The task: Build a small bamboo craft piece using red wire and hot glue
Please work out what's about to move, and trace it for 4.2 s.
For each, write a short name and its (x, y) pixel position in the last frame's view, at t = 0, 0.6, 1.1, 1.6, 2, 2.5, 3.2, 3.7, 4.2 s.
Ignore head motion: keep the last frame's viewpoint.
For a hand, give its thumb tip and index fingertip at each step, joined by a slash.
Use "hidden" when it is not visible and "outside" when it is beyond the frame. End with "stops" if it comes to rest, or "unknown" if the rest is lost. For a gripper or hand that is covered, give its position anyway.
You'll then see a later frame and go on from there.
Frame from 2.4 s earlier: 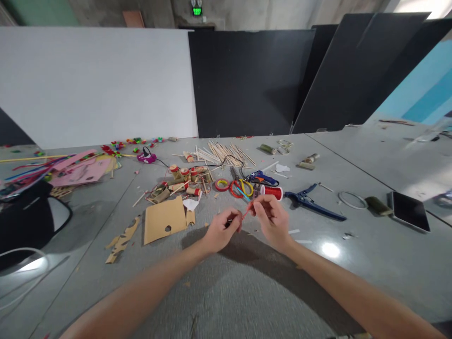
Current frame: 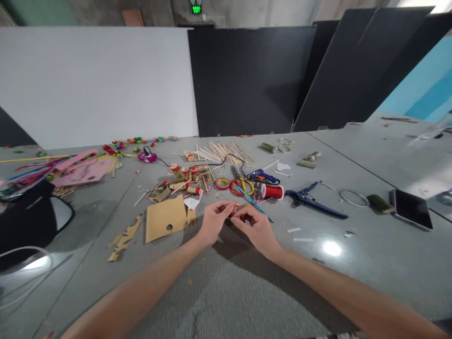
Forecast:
right hand: (233, 218)/(234, 219) (241, 210)/(241, 210) (234, 213)/(234, 211) (232, 216)/(235, 214) (234, 213)/(237, 215) (235, 212)/(237, 212) (236, 211)/(233, 211) (236, 212)/(236, 214) (236, 211)/(240, 216)

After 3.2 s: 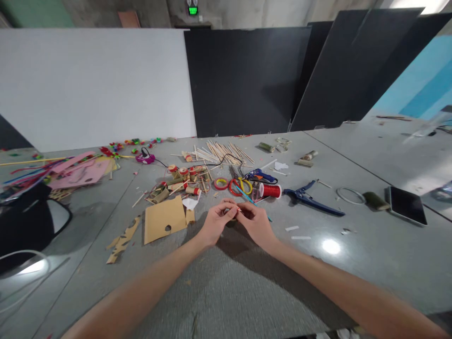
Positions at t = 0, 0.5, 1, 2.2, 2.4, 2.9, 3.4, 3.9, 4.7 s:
right hand: (234, 211)/(232, 211) (234, 211)/(234, 214) (234, 210)/(238, 215) (235, 216)/(240, 216) (235, 218)/(238, 218) (237, 214)/(236, 216) (247, 205)/(246, 208) (243, 205)/(244, 206) (242, 208)/(241, 210)

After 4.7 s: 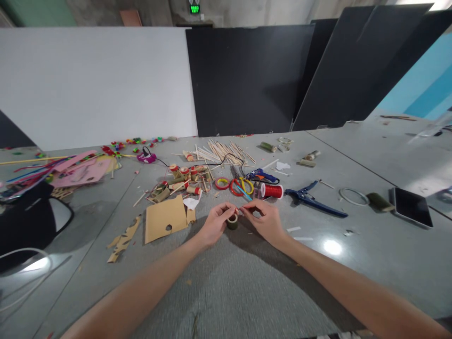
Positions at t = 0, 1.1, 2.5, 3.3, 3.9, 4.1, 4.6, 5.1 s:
right hand: (243, 208)/(242, 211) (247, 206)/(247, 208) (243, 210)/(242, 211) (242, 215)/(238, 216) (241, 216)/(237, 217) (243, 216)/(239, 216) (241, 221)/(232, 215) (244, 221)/(234, 213)

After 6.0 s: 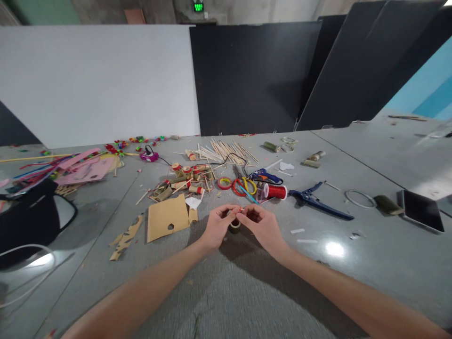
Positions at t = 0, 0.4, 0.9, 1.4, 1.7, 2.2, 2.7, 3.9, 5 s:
right hand: (239, 213)/(241, 216) (239, 215)/(239, 221) (240, 215)/(246, 222) (242, 215)/(247, 220) (242, 214)/(248, 218) (243, 216)/(252, 221) (242, 218)/(251, 222) (242, 214)/(245, 215) (242, 214)/(244, 216)

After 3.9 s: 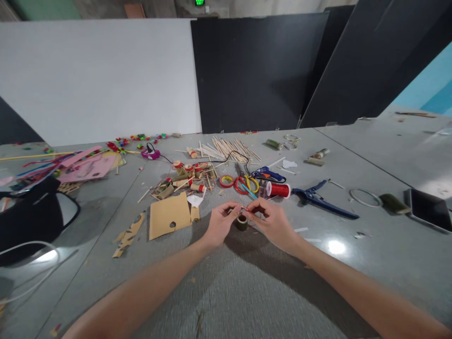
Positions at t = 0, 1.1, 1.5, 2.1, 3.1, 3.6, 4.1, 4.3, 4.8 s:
short green bamboo tube: (242, 222) (242, 223) (243, 223) (247, 229) (248, 228) (241, 226) (245, 228) (249, 228) (249, 228)

